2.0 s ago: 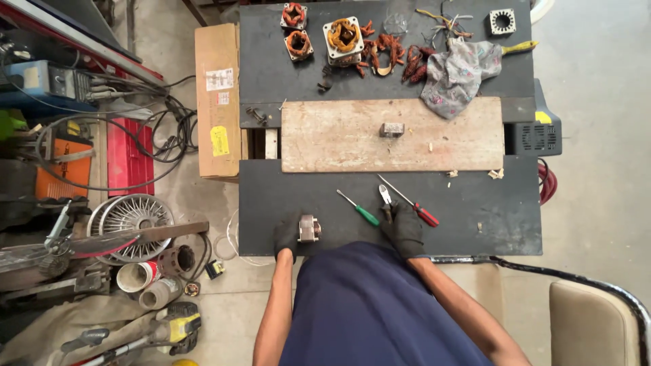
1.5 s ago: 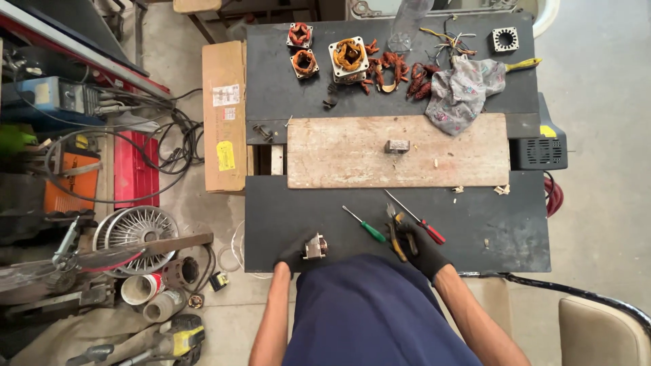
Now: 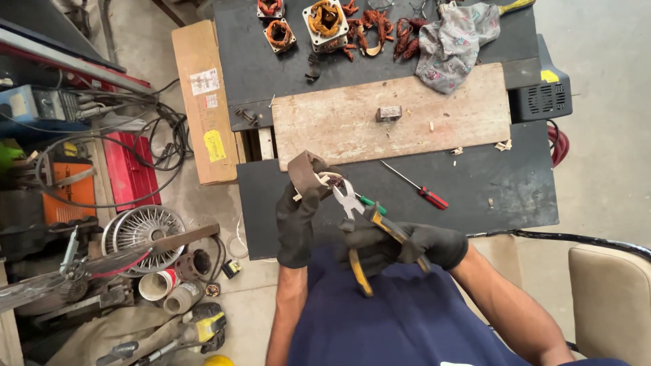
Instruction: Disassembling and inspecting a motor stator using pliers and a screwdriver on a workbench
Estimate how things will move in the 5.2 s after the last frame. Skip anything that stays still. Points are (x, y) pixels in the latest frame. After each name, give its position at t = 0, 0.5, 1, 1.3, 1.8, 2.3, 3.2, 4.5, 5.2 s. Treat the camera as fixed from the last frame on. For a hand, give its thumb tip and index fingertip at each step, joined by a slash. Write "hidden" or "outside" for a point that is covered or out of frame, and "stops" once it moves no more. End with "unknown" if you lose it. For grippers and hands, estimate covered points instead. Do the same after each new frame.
small brown motor stator: (309, 176) (310, 178) (310, 183) (310, 179) (309, 191) (317, 192) (315, 218) (294, 218) (297, 214)
yellow and black cutting pliers: (370, 226) (375, 229) (378, 233) (375, 234) (397, 204) (400, 191) (392, 197) stops
red-handled screwdriver: (417, 187) (417, 187) (417, 187) (417, 187) (417, 187) (417, 187) (415, 183) (287, 221) (246, 213)
left hand: (321, 183)/(312, 167) (321, 198)/(307, 168) (330, 208)/(322, 178) (325, 191)/(319, 173) (295, 188)/(291, 184) (308, 173)/(305, 181) (299, 195)/(299, 212) (301, 222)/(292, 213) (303, 225)/(294, 204)
right hand: (410, 256)/(347, 233) (420, 256)/(352, 241) (394, 259)/(363, 263) (391, 265)/(377, 264) (402, 248)/(391, 244) (398, 212)/(402, 201) (425, 196)/(430, 180) (340, 226)/(330, 211) (308, 219)/(313, 226)

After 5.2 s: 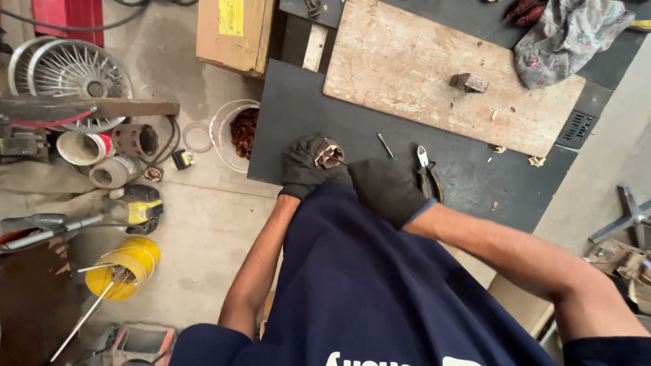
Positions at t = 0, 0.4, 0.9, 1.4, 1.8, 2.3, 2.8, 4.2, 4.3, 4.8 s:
red-handled screwdriver: (347, 165) (350, 182) (341, 197) (317, 173) (311, 163) (330, 193) (326, 201) (322, 178) (327, 182) (342, 196)
left hand: (331, 170)/(326, 141) (335, 175)/(327, 139) (342, 176)/(326, 140) (341, 175)/(325, 139) (340, 171)/(323, 140) (335, 169)/(328, 141) (332, 172)/(321, 156) (328, 172)/(316, 158) (331, 164)/(319, 156) (340, 178)/(325, 152)
right hand: (362, 176)/(361, 183) (357, 211)/(356, 189) (362, 200)/(365, 184) (361, 172)/(366, 173) (353, 177)/(361, 181) (356, 213)/(357, 193) (364, 193)/(361, 181) (359, 200)/(353, 181) (361, 207)/(358, 185) (367, 201)/(361, 181)

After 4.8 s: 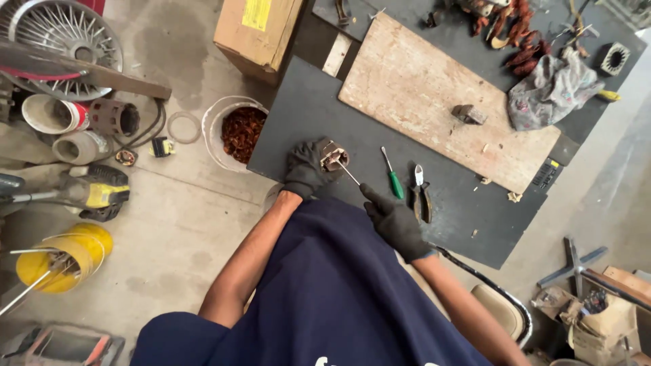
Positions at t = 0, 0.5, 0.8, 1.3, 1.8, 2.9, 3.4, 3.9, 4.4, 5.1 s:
red-handled screwdriver: (361, 186) (354, 166) (361, 179) (356, 186) (374, 179) (367, 181) (357, 178) (363, 191) (358, 183) hidden
left hand: (341, 180)/(329, 153) (342, 173)/(330, 160) (346, 172)/(331, 154) (347, 173)/(336, 153) (341, 177)/(330, 150) (338, 176)/(327, 155) (340, 176)/(325, 145) stops
right hand: (366, 205)/(362, 185) (362, 175)/(356, 174) (366, 196)/(360, 176) (359, 210)/(360, 193) (378, 190)/(372, 177) (370, 183)/(371, 181) (362, 189)/(359, 185) (366, 190)/(358, 187) (371, 201)/(357, 182) (344, 162)/(356, 149)

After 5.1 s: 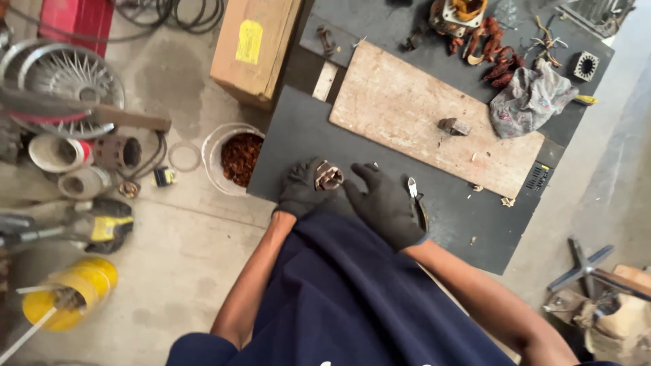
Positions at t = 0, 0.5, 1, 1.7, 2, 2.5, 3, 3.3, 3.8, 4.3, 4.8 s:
red-handled screwdriver: hidden hidden hidden (353, 188) (363, 201) (374, 204) (355, 195) (348, 191) (333, 192) (352, 216) (374, 227)
left hand: (336, 188)/(322, 164) (378, 180)/(376, 145) (356, 181)/(372, 137) (334, 177)/(337, 167) (341, 183)/(334, 175) (335, 189)/(323, 171) (334, 185)/(324, 168) (331, 186)/(324, 170) (334, 187)/(323, 171) (338, 184)/(331, 167) (329, 198)/(323, 167)
right hand: (340, 181)/(351, 168) (335, 202)/(362, 143) (340, 180)/(372, 126) (336, 190)/(349, 170) (355, 207)/(353, 193) (378, 209)/(378, 195) (353, 197)/(351, 199) (361, 205)/(358, 194) (335, 192)/(351, 197) (357, 215)/(361, 224) (373, 236)/(366, 218)

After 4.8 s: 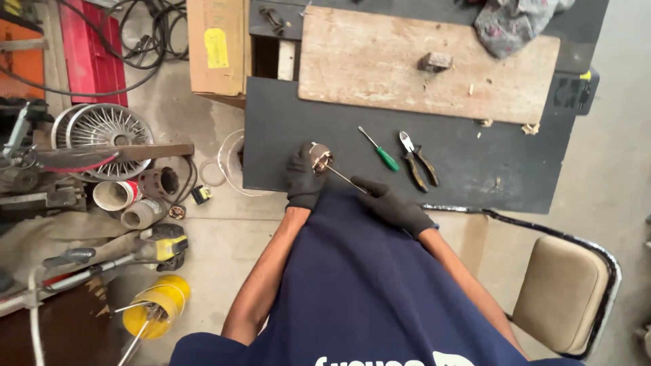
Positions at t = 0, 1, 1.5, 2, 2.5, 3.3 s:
red-handled screwdriver: (359, 188) (364, 168) (397, 165) (380, 187) (374, 189) (375, 190)
left hand: (324, 172)/(310, 144) (322, 131)/(333, 142) (328, 139)/(334, 142) (327, 161)/(316, 147) (346, 177)/(322, 148) (341, 174)/(321, 146)
right hand: (358, 197)/(351, 181) (378, 182)/(365, 168) (406, 179)/(398, 161) (387, 206)/(380, 187) (374, 200)/(369, 186) (383, 201)/(375, 186)

